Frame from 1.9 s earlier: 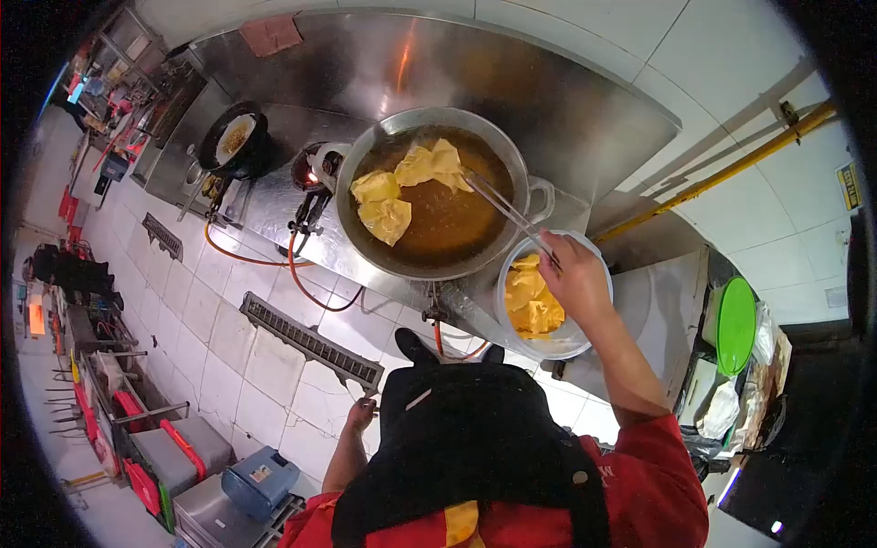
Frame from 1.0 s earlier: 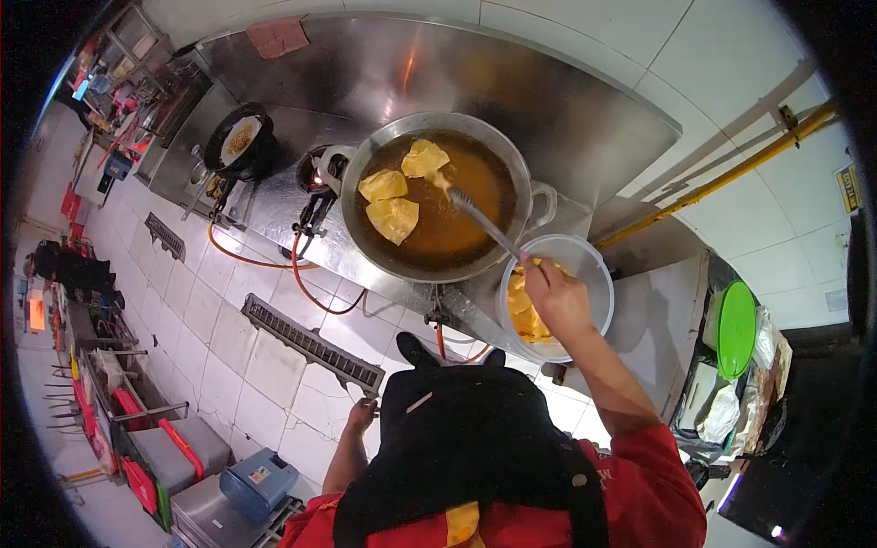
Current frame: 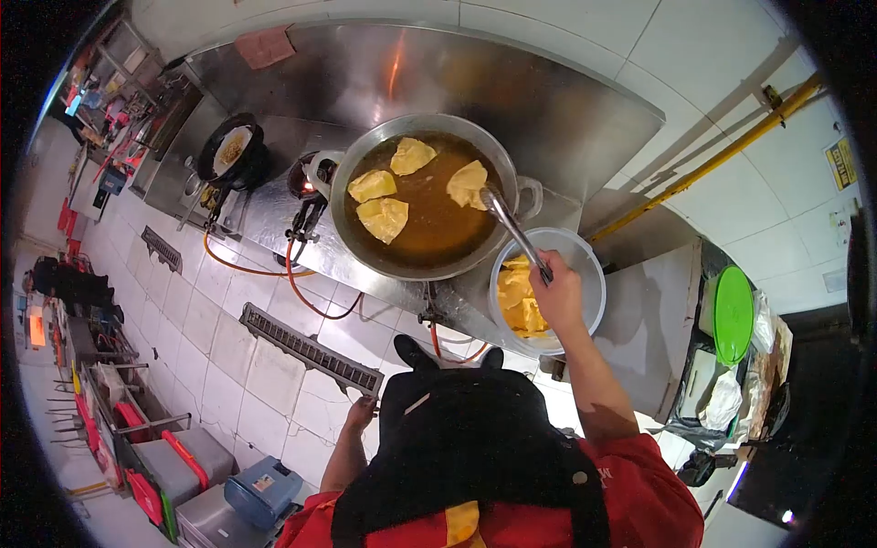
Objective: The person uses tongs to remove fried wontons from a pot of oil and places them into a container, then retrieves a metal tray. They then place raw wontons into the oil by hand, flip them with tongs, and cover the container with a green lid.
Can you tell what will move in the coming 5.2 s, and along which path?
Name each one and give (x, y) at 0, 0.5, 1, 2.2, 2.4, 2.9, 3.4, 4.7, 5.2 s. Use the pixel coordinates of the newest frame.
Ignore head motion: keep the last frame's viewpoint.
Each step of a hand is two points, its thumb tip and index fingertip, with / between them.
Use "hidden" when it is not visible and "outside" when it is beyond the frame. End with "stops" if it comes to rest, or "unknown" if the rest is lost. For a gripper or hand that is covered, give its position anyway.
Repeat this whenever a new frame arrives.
metal tongs: (515, 233) (587, 248) (592, 334) (439, 237) (358, 292) (362, 545) outside hidden hidden
fried wonton: (469, 185) (527, 179) (547, 283) hidden hidden hidden hidden hidden hidden
left hand: (376, 398)/(375, 400) (380, 401)/(378, 404) (393, 391)/(392, 392) (367, 436)/(366, 436) (438, 482)/(442, 481) (496, 522)/(505, 519) outside unknown
right hand: (535, 267)/(539, 254) (608, 296)/(609, 287) (614, 363)/(609, 362) (447, 284)/(440, 261) (407, 328)/(400, 316) (377, 536)/(385, 535) outside unknown

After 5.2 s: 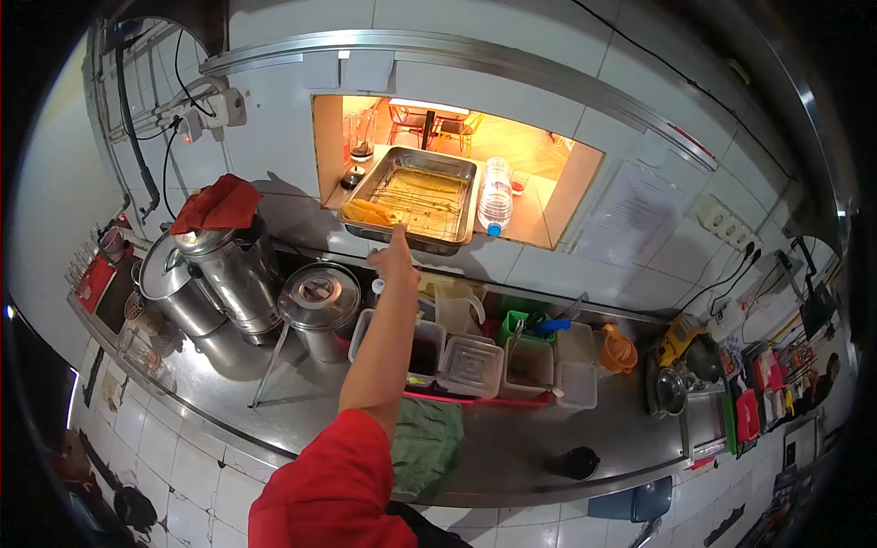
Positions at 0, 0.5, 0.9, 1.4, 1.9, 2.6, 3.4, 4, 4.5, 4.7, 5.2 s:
metal tray with wire rack: hidden (405, 251) (375, 461) hidden hidden hidden hidden hidden hidden hidden hidden
folded fried wonton: (361, 221) (340, 268) (288, 418) outside hidden hidden hidden hidden hidden hidden hidden

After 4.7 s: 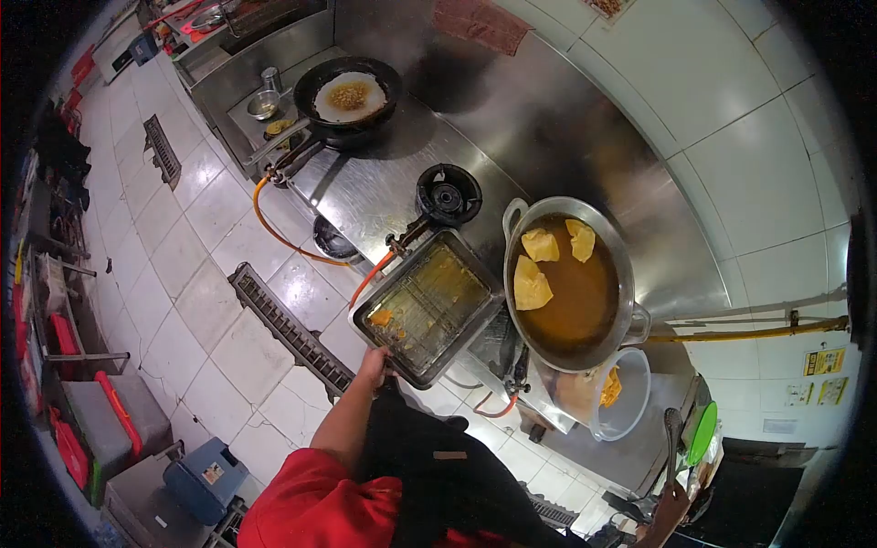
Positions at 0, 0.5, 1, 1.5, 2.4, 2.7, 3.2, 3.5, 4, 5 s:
metal tray with wire rack: (428, 307) (426, 302) (425, 304) (433, 309) (434, 294) (434, 294) (434, 294) (434, 294) (434, 294) (432, 272)
black gas burner: (448, 195) (448, 195) (448, 195) (448, 195) (448, 195) (450, 193) (451, 195) (447, 192) (437, 183) (429, 161)
left hand: (389, 352)/(390, 340) (386, 342)/(386, 333) (382, 351)/(384, 346) (389, 350)/(372, 339) (360, 300)/(347, 303) (386, 247)/(378, 239) (378, 232)/(373, 231) (373, 229)/(368, 227) (369, 235)/(358, 230) (364, 275)/(351, 271)
right hand: (671, 483)/(667, 483) (664, 490)/(664, 488) (660, 492)/(657, 493) (658, 471)/(657, 470) (655, 490)/(657, 487) (655, 493)/(655, 493) (653, 492)/(656, 491) (655, 490)/(657, 489) (645, 497)/(646, 493) (655, 475)/(657, 475)

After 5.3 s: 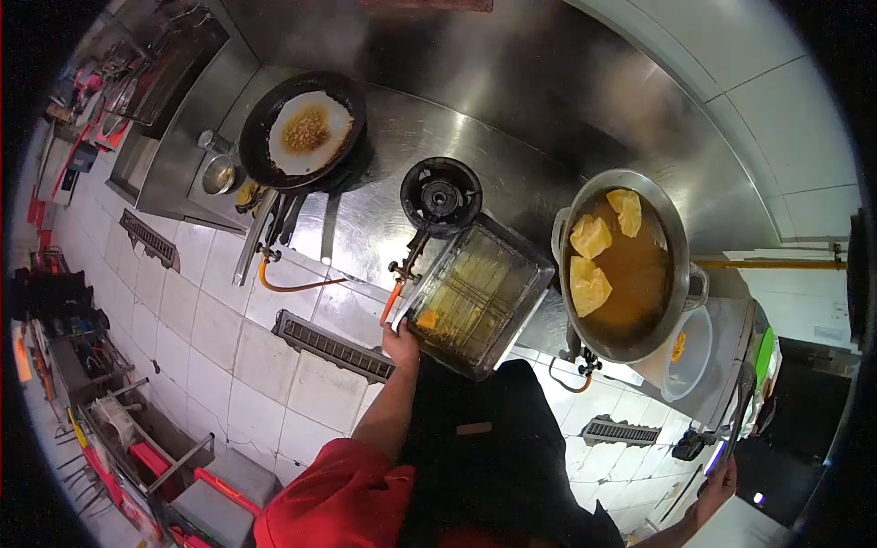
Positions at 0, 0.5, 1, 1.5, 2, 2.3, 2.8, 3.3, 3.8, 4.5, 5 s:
metal tongs: (739, 414) (742, 407) (722, 423) (668, 350) (669, 258) (685, 270) (698, 318) (692, 346) (685, 350) (599, 354) (533, 289)
fried wonton: (626, 211) (626, 211) (626, 211) (626, 211) (625, 211) (641, 215) (667, 260) (669, 285) (670, 287) (548, 281) (517, 243)
metal tray with wire rack: (474, 295) (471, 277) (484, 266) (487, 273) (496, 284) (496, 284) (496, 284) (496, 284) (496, 284) (470, 281) (456, 279)
left hand: (403, 317)/(398, 320) (406, 316)/(401, 319) (414, 298)/(397, 301) (410, 301)/(405, 308) (403, 396)/(395, 395) (425, 458)/(424, 459) (438, 406)/(429, 405) (451, 384)/(447, 383) (446, 368)/(438, 364) (450, 336)/(445, 334) (425, 347)/(412, 341)
right hand: (724, 461)/(729, 453) (731, 456)/(734, 447) (705, 465)/(709, 459) (667, 388)/(670, 380) (680, 277)/(677, 284) (692, 294)/(690, 286) (696, 355)/(703, 340) (684, 383)/(693, 370) (681, 385)/(689, 369) (614, 398)/(622, 377) (533, 327)/(543, 314)

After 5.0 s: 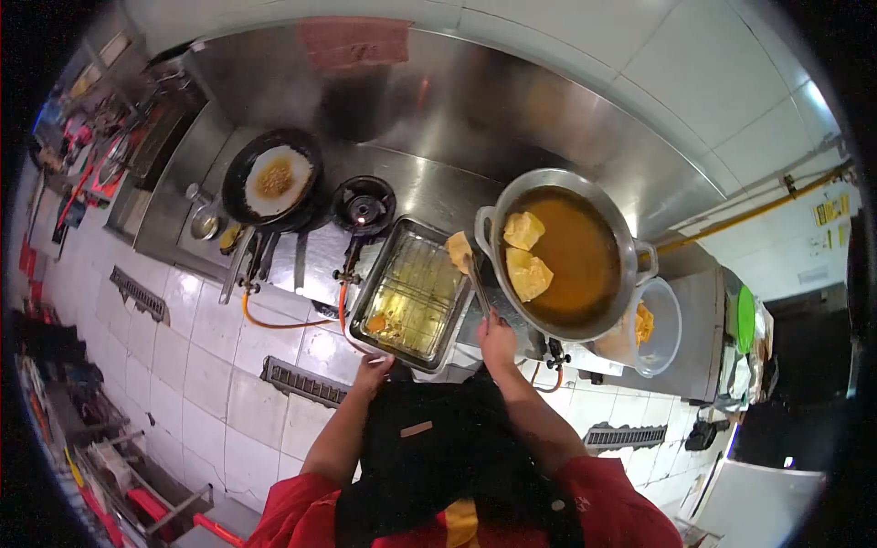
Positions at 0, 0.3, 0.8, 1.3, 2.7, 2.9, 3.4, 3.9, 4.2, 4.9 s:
metal tongs: (478, 288) (481, 310) (564, 274) (571, 260) (585, 267) (493, 289) (474, 294) (564, 323) (555, 314) (586, 306)
fried wonton: (523, 230) (523, 230) (523, 230) (537, 225) (567, 200) (451, 222) (457, 262) stops
fried wonton: (528, 275) (528, 275) (528, 275) (528, 275) (528, 275) (528, 275) (528, 275) (528, 275) (523, 270) (569, 247)
left hand: (392, 356)/(381, 355) (355, 370)/(352, 372) (357, 374)/(356, 375) (338, 392)/(343, 399) (341, 390)/(341, 393) (344, 395)/(344, 398) (334, 401)/(331, 401) (343, 396)/(345, 398) (341, 384)/(341, 383) (340, 398)/(340, 396)
right hand: (485, 321)/(492, 309) (494, 353)/(506, 334) (572, 298)/(572, 300) (576, 286)/(575, 285) (583, 322)/(596, 299) (511, 336)/(519, 313) (481, 327)/(490, 314) (562, 354)/(569, 345) (568, 347)/(562, 348) (586, 345)/(596, 330)

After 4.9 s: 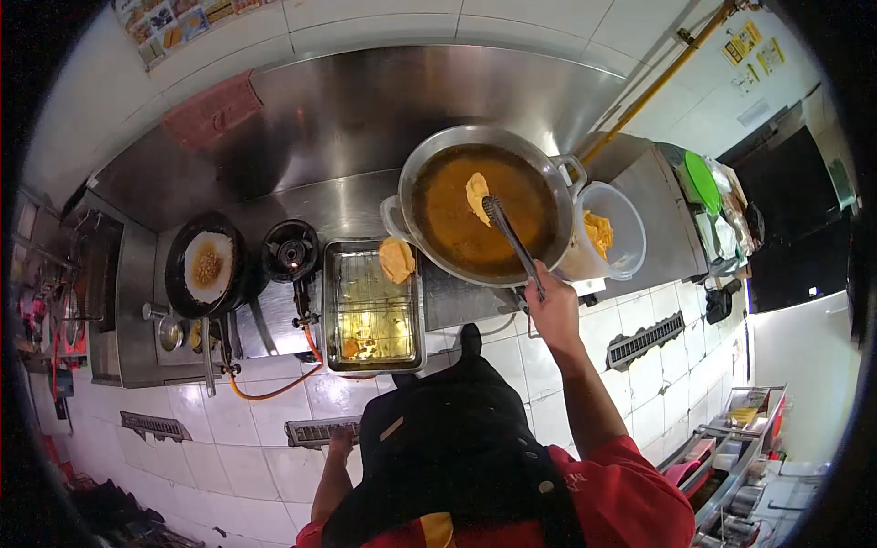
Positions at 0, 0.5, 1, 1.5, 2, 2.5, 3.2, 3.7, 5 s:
metal tongs: (515, 245) (515, 254) (489, 260) (415, 300) (428, 319) (553, 304) (676, 280) (674, 250) hidden
fried wonton: (478, 197) (478, 205) (433, 197) (380, 272) (393, 271) (393, 271) (393, 271) hidden hidden
round green lid: (702, 182) (702, 182) (702, 182) (702, 182) (702, 182) (702, 182) (702, 182) (702, 182) (678, 173)
left hand: (355, 430)/(354, 429) (345, 417)/(344, 417) (351, 432)/(348, 430) (344, 437)/(345, 436) (361, 444)/(362, 442) (413, 405)/(409, 401) (593, 257)/(582, 258) (670, 271)/(664, 274) (720, 207)/(712, 200)
right hand: (532, 282)/(537, 263) (534, 296)/(538, 274) (516, 311)/(518, 283) (441, 323)/(439, 308) (453, 348)/(452, 330) (574, 355)/(574, 327) (684, 312)/(676, 305) (683, 272)/(675, 266) (686, 233)/(678, 227)

